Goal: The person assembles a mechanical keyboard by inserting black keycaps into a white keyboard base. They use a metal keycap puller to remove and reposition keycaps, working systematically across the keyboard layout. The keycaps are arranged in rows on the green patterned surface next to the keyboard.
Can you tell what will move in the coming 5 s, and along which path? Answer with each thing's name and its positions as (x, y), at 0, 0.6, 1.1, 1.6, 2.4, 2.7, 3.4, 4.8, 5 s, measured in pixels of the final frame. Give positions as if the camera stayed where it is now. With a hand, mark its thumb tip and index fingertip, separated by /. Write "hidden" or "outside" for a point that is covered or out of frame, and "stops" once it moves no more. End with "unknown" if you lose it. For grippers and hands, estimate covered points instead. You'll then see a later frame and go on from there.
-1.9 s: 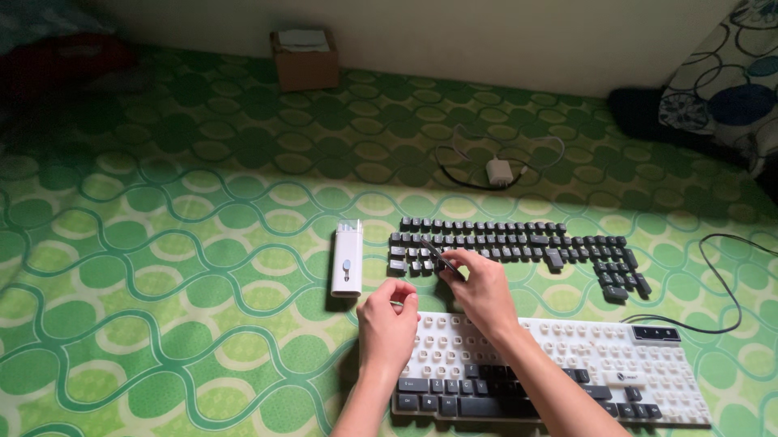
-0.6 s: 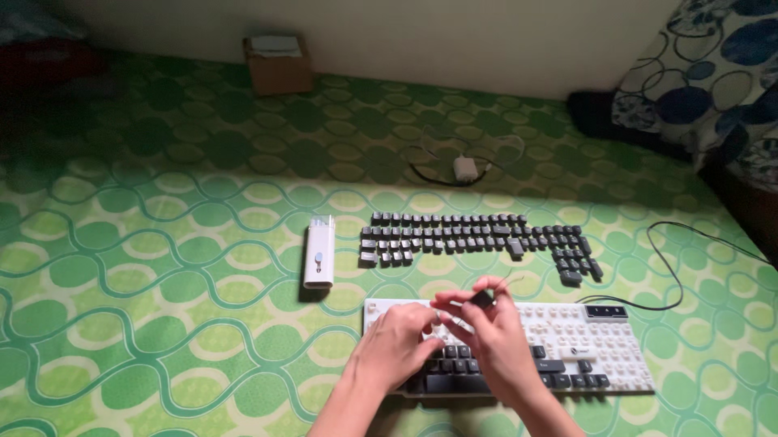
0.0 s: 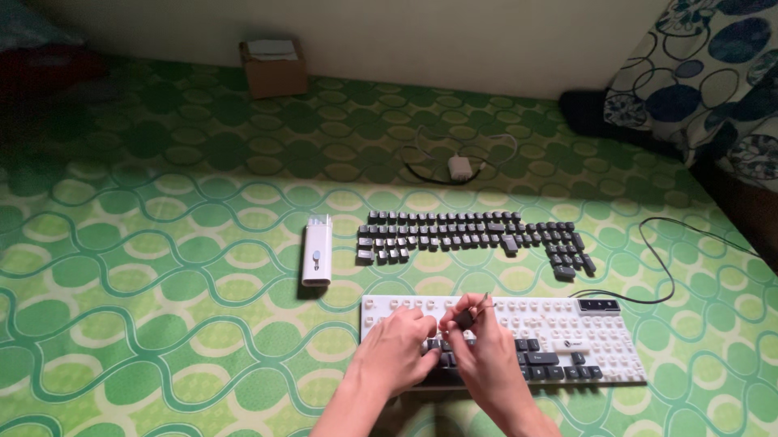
black-handled metal keycap puller: (466, 318) (458, 335) (489, 318) (493, 323) (499, 317) (484, 306) (438, 247) (482, 305) (484, 323)
small black keycap: (434, 345) (439, 340) (443, 336) (440, 321) (442, 323) (433, 299) (420, 252) stops
left hand: (434, 351)/(425, 339) (427, 354)/(425, 337) (445, 342)/(435, 327) (446, 323)/(441, 315) (441, 308)/(452, 318) (425, 292)/(437, 286) (393, 278)/(401, 273) (451, 340)/(448, 322) (450, 352)/(443, 334)
right hand: (450, 325)/(458, 309) (447, 344)/(442, 333) (481, 320)/(470, 312) (488, 320)/(477, 312) (503, 311)/(490, 311) (460, 305)/(457, 295) (424, 258)/(425, 245) (459, 296)/(459, 305) (463, 315)/(468, 311)

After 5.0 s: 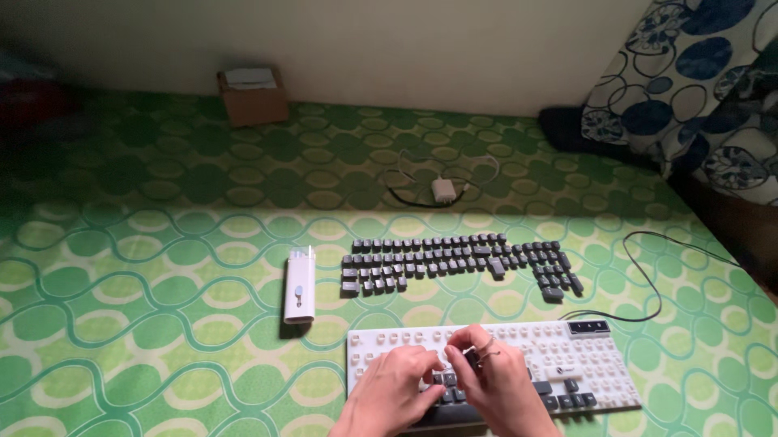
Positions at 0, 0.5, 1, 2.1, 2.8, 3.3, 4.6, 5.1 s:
black-handled metal keycap puller: (473, 358) (457, 368) (480, 367) (498, 350) (498, 352) (502, 350) (440, 281) (429, 281)
small black keycap: (438, 379) (437, 379) (437, 379) (453, 360) (450, 362) (456, 356) (421, 287) (416, 282)
left hand: (440, 391)/(433, 371) (441, 397)/(432, 372) (438, 392)/(431, 375) (443, 343)/(455, 351) (446, 354)/(454, 354) (449, 362)/(461, 350) (383, 318)/(384, 313) (378, 321)/(383, 319)
right hand: (451, 351)/(456, 346) (436, 366)/(446, 362) (462, 372)/(454, 367) (490, 350)/(479, 343) (492, 351)/(480, 345) (498, 349)/(486, 343) (425, 294)/(425, 284) (419, 288)/(417, 272)

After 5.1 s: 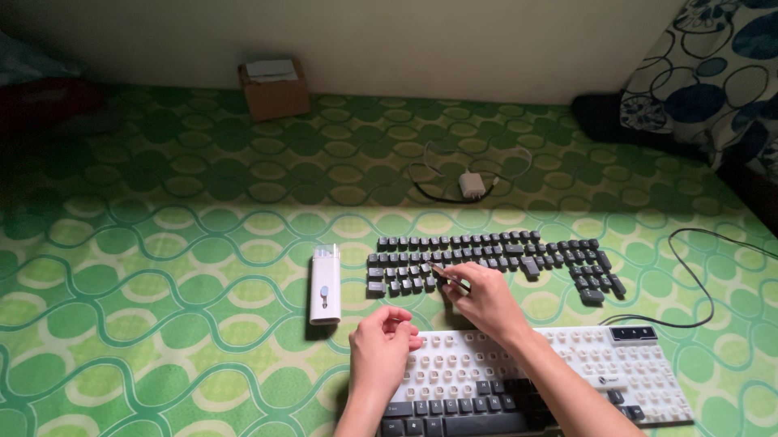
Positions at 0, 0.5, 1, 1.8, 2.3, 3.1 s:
black-handled metal keycap puller: (456, 280) (472, 263) (527, 364) (506, 378) (518, 370) (543, 356)
small black keycap: (483, 387) (483, 387) (483, 387) (483, 387) (483, 387) (492, 363)
left hand: (403, 322)/(408, 319) (407, 325)/(412, 319) (484, 399)/(477, 379) (481, 404)/(474, 381) (483, 402)/(474, 384) (489, 363)/(481, 354)
right hand: (446, 288)/(443, 270) (468, 275)/(459, 272) (504, 359)/(503, 347) (488, 374)/(496, 370) (505, 378)/(499, 366) (534, 356)/(522, 347)

